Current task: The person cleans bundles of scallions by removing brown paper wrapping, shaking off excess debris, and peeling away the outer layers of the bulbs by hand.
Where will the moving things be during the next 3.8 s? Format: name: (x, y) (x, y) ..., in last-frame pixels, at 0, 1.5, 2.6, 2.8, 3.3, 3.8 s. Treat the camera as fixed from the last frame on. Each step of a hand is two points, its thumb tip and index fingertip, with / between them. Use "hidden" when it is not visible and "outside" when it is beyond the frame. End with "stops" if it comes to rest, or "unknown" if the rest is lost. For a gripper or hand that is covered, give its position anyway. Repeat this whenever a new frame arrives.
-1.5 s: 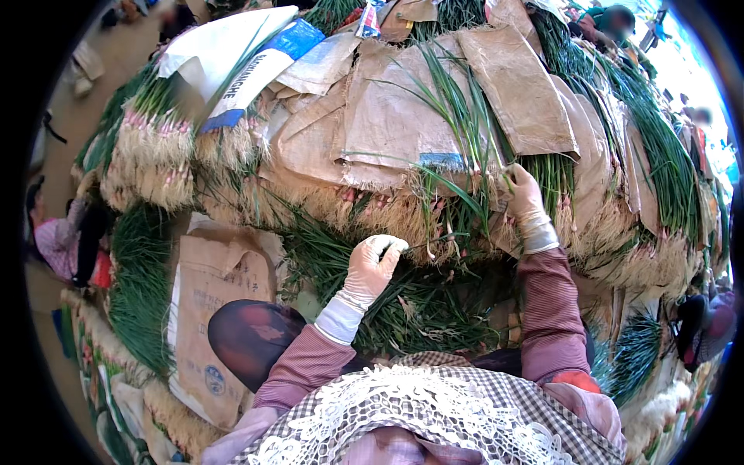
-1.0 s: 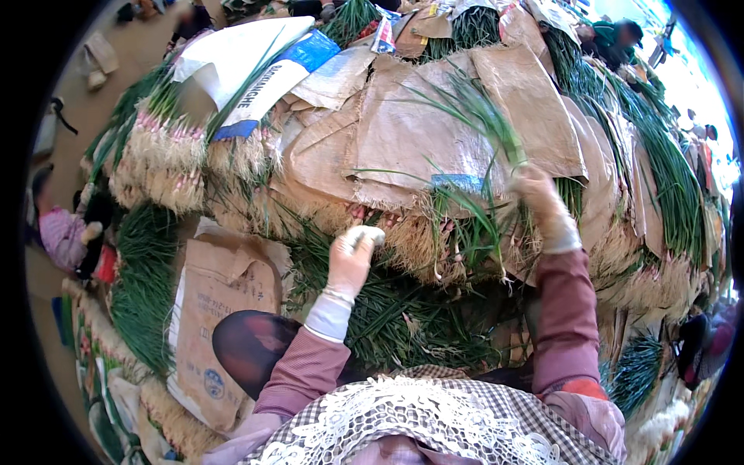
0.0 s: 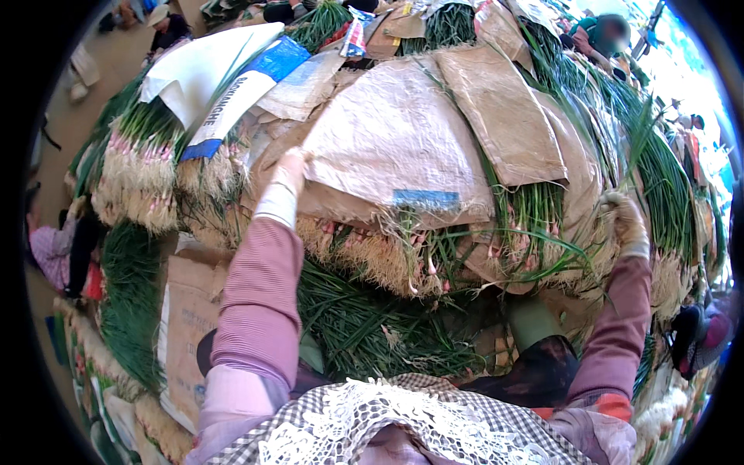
small bunch of loose scallions: (628, 174) (545, 150) hidden hidden hidden hidden
pale woven sack with blue label: (395, 145) (337, 158) (351, 141) (336, 149) (360, 55) (380, 156)
left hand: (309, 153)/(314, 149) (169, 168)/(172, 164) (172, 90)/(171, 86) (171, 98)/(177, 100) (143, 49)/(155, 36) (222, 153)/(211, 142)
right hand: (608, 191)/(608, 191) (558, 174)/(568, 153) (517, 155)/(516, 145) (526, 142)/(530, 114) (576, 93)/(577, 94) (505, 244)/(527, 192)

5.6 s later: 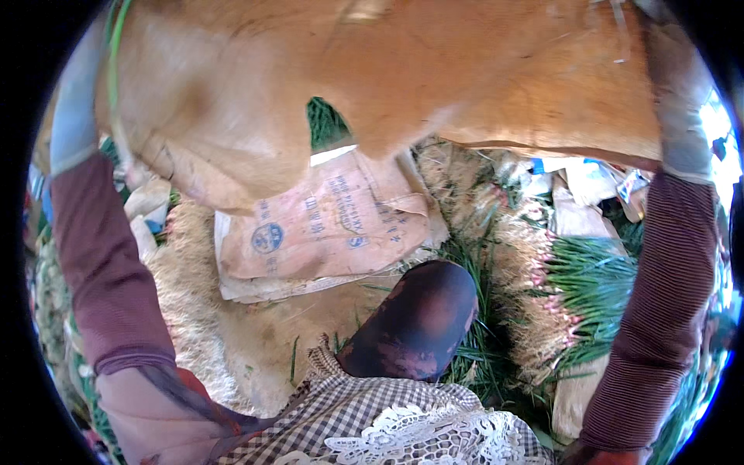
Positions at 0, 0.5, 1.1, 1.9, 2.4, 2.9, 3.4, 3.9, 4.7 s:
pale woven sack with blue label: (349, 76) (328, 223) (300, 157) (329, 217) stops
brown woven sack with printed character: (535, 105) (437, 196) hidden hidden hidden hidden hidden hidden hidden
crumpled tan wrapping sack: hidden hidden hidden hidden (607, 383) (607, 383) (626, 364) (640, 376) (634, 382)
left hand: (166, 54)/(167, 51) (259, 286)/(258, 280) (144, 199)/(139, 193) (298, 313)/(288, 319) (311, 321)/(303, 320) (301, 268)/(293, 262) (539, 255)/(534, 228) (563, 346)/(550, 315) (568, 287)/(561, 279)

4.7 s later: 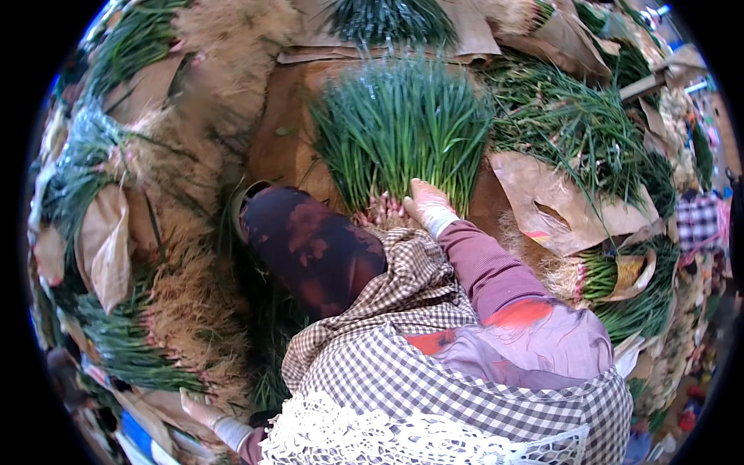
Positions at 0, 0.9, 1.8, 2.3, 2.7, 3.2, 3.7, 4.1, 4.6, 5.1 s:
heap of green leaf trimmings: (270, 349) (270, 349) (270, 349) (270, 349) (270, 349) (270, 349) (270, 349) (309, 337) (326, 328) (326, 353)
left hand: (178, 390)/(180, 384) (180, 369)/(171, 363) outside outside (219, 449)/(207, 443) (194, 434)/(184, 428) (233, 405)/(233, 400) (297, 393)/(307, 395) (300, 371)/(317, 364) (299, 374)/(301, 359)
right hand: (408, 198)/(418, 189) (475, 186)/(471, 195) (160, 195)/(163, 199) (213, 372)/(204, 358) (239, 150)/(242, 141) (233, 170)/(232, 163) (241, 317)/(243, 311) (308, 272)/(320, 251) (267, 267)/(294, 269) (282, 380)/(290, 367)

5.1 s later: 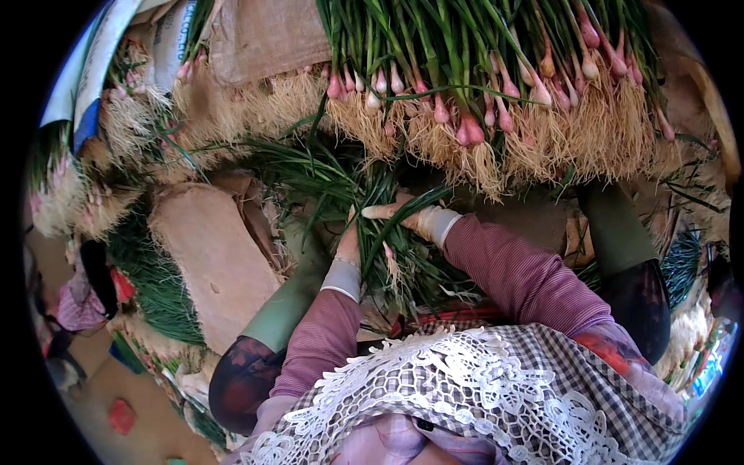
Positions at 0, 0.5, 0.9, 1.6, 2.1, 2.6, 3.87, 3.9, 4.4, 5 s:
pale woven sack with blue label: (215, 258) (215, 258) (215, 258) (215, 258) (215, 258) (215, 258) (215, 258) (215, 258) (203, 314) (125, 327)
heap of green leaf trimmings: (384, 227) (231, 222) hidden (623, 426) (587, 405) (587, 405) hidden hidden hidden hidden
left hand: (356, 204)/(377, 202) (272, 212)/(283, 196) (630, 139)/outside unknown
right hand: (368, 209)/(378, 204) (263, 295)/(269, 190) unknown

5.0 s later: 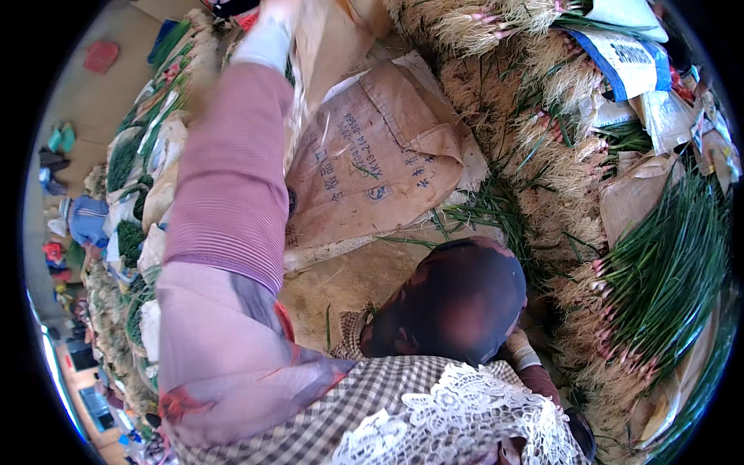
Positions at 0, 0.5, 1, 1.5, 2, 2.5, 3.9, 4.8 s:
brown woven sack with printed character: (343, 29) (263, 58) (342, 145) (344, 150) (374, 136) stops
left hand: (293, 8)/(290, 14) (170, 85)/(172, 81) (275, 236)/(272, 235) (397, 197)/(377, 168) (402, 146)/(397, 131) (464, 133)/(462, 109) (581, 319)/(585, 335) (581, 339)/(578, 345)
right hand: (492, 333)/(494, 328) (501, 327)/(503, 322) (508, 343)/(512, 336) (506, 351)/(508, 346) (493, 347)/(493, 346) (609, 358)/(615, 356) (620, 347)/(613, 351) (595, 325)/(598, 331)

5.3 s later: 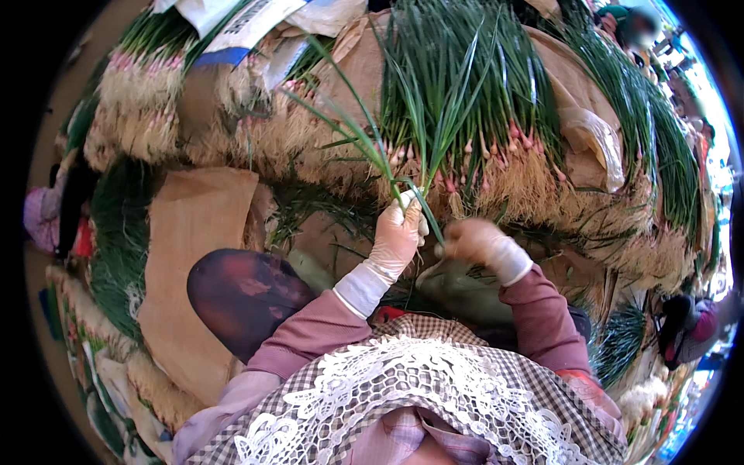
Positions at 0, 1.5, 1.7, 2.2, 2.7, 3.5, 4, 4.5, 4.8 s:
bunch of pink-bulbed scallions: (395, 186) (399, 186) (410, 197) (372, 191) (384, 198) (380, 200) (364, 171) (362, 182) (385, 192)
left hand: (418, 201)/(425, 195) (433, 209)/(439, 215) (440, 221)/(445, 233) (413, 198)/(414, 217) (426, 216)/(432, 224) (412, 201)/(428, 230) (384, 178)/(400, 186) (394, 191)/(412, 197) (416, 206)/(421, 219)
right hand: (439, 243)/(455, 236) (452, 196)/(463, 203) (433, 193)/(448, 193) (433, 206)/(443, 202) (435, 246)/(441, 241) (435, 176)/(420, 182) (432, 242)/(436, 233) (430, 182)/(437, 183) (421, 185)/(421, 194)

